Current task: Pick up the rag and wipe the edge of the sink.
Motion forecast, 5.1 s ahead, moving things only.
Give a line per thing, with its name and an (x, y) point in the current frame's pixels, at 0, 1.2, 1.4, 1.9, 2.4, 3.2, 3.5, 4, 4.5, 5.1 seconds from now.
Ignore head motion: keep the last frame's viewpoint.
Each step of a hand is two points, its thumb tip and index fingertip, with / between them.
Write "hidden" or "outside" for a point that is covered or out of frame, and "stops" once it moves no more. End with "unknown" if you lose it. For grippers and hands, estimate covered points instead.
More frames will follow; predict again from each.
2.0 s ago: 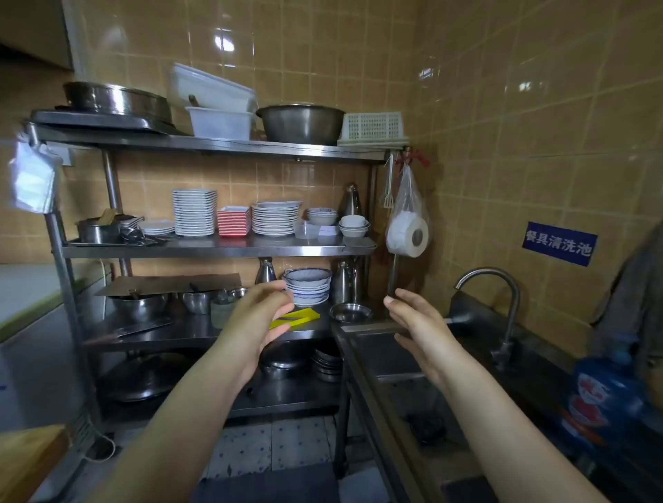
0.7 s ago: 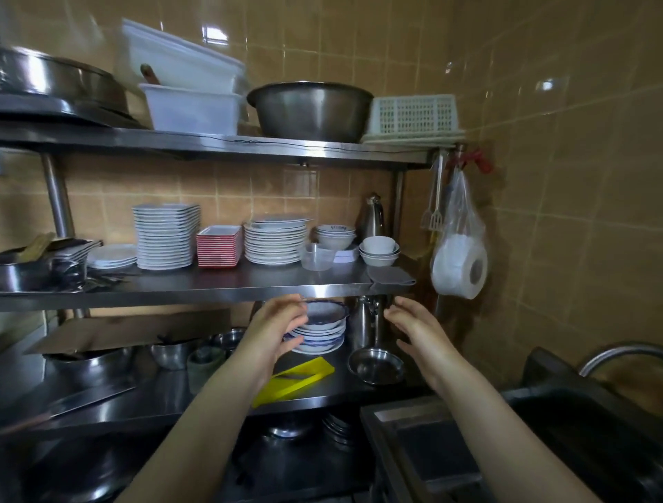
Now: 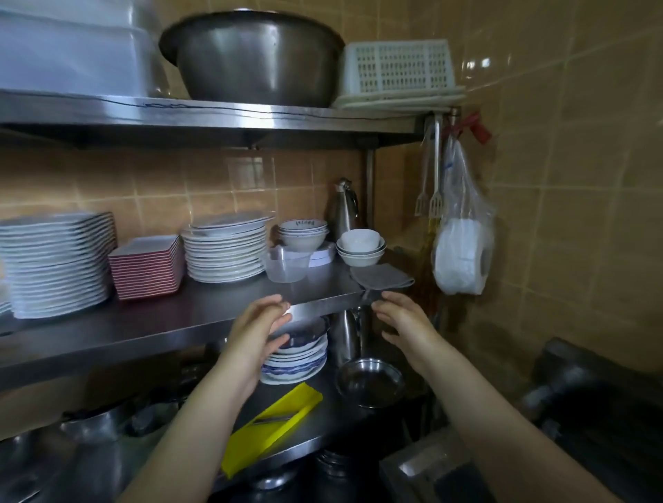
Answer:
gray cloth rag: (380, 277) (380, 277) (376, 281) (383, 288) (383, 280) (412, 294) (439, 345) (440, 420) (437, 496) (423, 481)
left hand: (284, 306)/(284, 299) (339, 256)/(339, 252) (347, 257)/(347, 255) (355, 263)/(355, 259) (359, 263)/(359, 259) (384, 270)/(383, 263) (406, 309)/(407, 300) (413, 378)/(418, 368) (417, 424)/(424, 417) (423, 443)/(430, 441)
right hand: (368, 303)/(377, 292) (380, 265)/(389, 259) (381, 267)/(392, 264) (385, 275)/(397, 274) (388, 262)/(392, 263) (422, 269)/(424, 272) (451, 318)/(454, 322) (453, 396)/(457, 398) (464, 484)/(473, 488) (424, 458)/(429, 459)

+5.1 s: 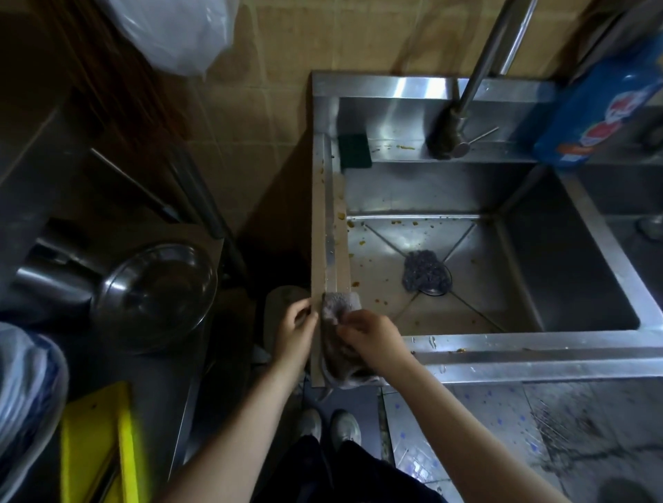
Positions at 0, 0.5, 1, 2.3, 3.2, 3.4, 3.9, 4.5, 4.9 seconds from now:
gray cloth rag: (345, 340) (343, 334) (334, 321) (333, 273) (330, 271) (331, 277) (331, 289) (334, 293) (341, 301)
left hand: (316, 311)/(314, 299) (312, 300)/(309, 289) (308, 300)/(313, 285) (310, 301)/(309, 289) (309, 300)/(310, 289) (310, 299)/(313, 287) (310, 297)/(313, 280) (313, 297)/(315, 284) (312, 288)/(308, 275)
right hand: (339, 328)/(339, 320) (340, 319)/(344, 294) (321, 305)/(325, 278) (320, 259)/(320, 240) (317, 256)/(315, 240) (319, 263)/(317, 246) (320, 275)/(320, 254) (321, 277)/(325, 257) (329, 290)/(331, 270)

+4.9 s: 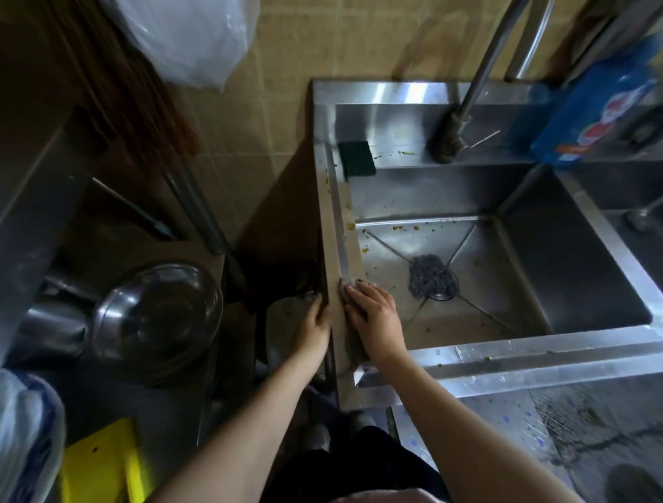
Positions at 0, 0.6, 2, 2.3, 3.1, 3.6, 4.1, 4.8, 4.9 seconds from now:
gray cloth rag: (359, 316) (353, 269) (346, 227) (345, 216) (342, 215) (334, 214) (347, 226) (343, 216) (344, 221)
left hand: (328, 304)/(321, 291) (320, 240)/(317, 233) (320, 239)/(314, 233) (321, 238)/(316, 232) (322, 235)/(313, 229) (322, 236)/(319, 234) (321, 236)/(317, 231) (322, 237)/(322, 238) (320, 236)/(317, 234)
right hand: (348, 305)/(348, 285) (344, 248)/(344, 231) (335, 213)/(335, 195) (334, 200)/(334, 184) (332, 202)/(330, 186) (322, 203)/(314, 189) (334, 217)/(331, 200) (331, 205)/(332, 185) (331, 213)/(335, 191)

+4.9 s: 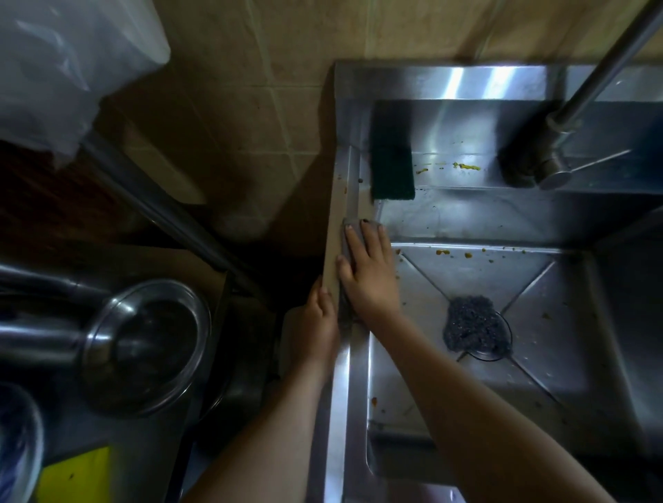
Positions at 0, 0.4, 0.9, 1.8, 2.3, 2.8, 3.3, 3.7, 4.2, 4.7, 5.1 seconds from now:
gray cloth rag: (357, 265) (363, 296) (349, 221) (348, 186) (347, 205) (348, 183) (348, 186) (347, 205) (348, 282) (349, 381) (376, 447)
left hand: (321, 286)/(322, 275) (323, 287)/(322, 275) (328, 204)/(338, 206) (328, 205)/(335, 209) (329, 216)/(334, 215) (326, 217)/(345, 228) (325, 216)/(335, 223) (314, 220)/(325, 221) (319, 262)/(333, 259) (307, 329)/(312, 311) (291, 377)/(298, 354)
right hand: (340, 254)/(351, 222) (358, 280)/(366, 250) (342, 202)/(351, 172) (333, 177)/(340, 148) (327, 204)/(339, 166) (332, 168)/(341, 146) (332, 171)/(343, 148) (328, 187)/(340, 162) (328, 268)/(341, 236) (341, 354)/(340, 322) (377, 423)/(382, 381)

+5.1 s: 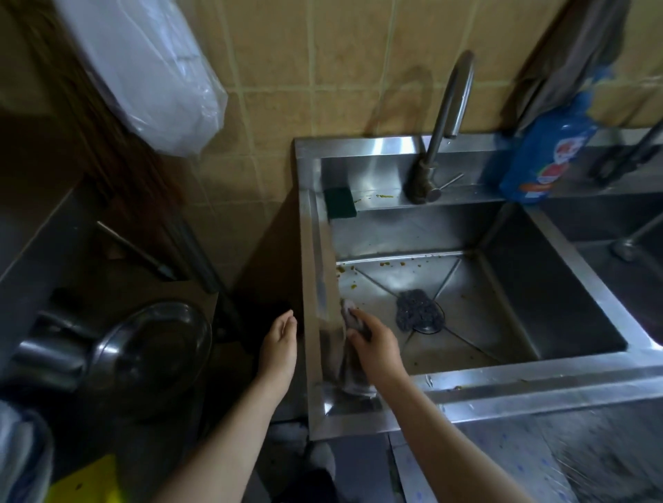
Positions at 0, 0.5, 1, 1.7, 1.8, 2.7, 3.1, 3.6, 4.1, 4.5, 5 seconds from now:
gray cloth rag: (353, 351) (374, 404) (366, 405) (404, 395) (423, 395) (440, 397) (383, 409) (412, 410) (482, 428) (521, 409) (510, 390)
left hand: (290, 317)/(292, 309) (311, 363)/(311, 350) (336, 368)/(343, 353) (349, 370)/(358, 359) (350, 370)/(358, 361) (351, 366)/(356, 364) (351, 368)/(355, 364) (354, 377)/(361, 371) (393, 402)/(393, 394) (442, 394)/(438, 384) (440, 371)/(437, 367)
right hand: (351, 332)/(351, 308) (373, 382)/(372, 351) (353, 393)/(368, 367) (394, 378)/(406, 359) (414, 375)/(429, 357) (431, 378)/(446, 360) (367, 397)/(387, 376) (397, 413)/(413, 382) (485, 411)/(479, 394) (524, 393)/(519, 373) (509, 374)/(502, 356)

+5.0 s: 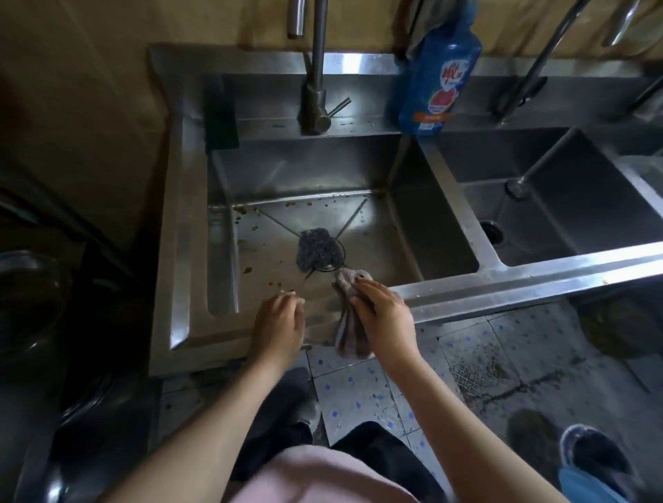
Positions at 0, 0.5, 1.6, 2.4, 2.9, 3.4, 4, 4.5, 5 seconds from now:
gray cloth rag: (354, 313) (362, 309) (402, 307) (389, 309) (371, 315) (395, 309) (369, 314) (380, 312) (397, 312)
left hand: (297, 301)/(301, 299) (316, 300)/(317, 301) (322, 299)/(318, 303) (318, 300)/(314, 307) (316, 296)/(313, 307) (319, 297)/(313, 309) (321, 297)/(311, 308) (322, 296)/(312, 309) (333, 297)/(320, 286)
right hand: (353, 298)/(353, 282) (353, 298)/(349, 283) (392, 292)/(392, 273) (379, 293)/(379, 275) (359, 299)/(358, 279) (386, 294)/(388, 276) (357, 300)/(361, 275) (369, 303)/(372, 282) (385, 308)/(388, 279)

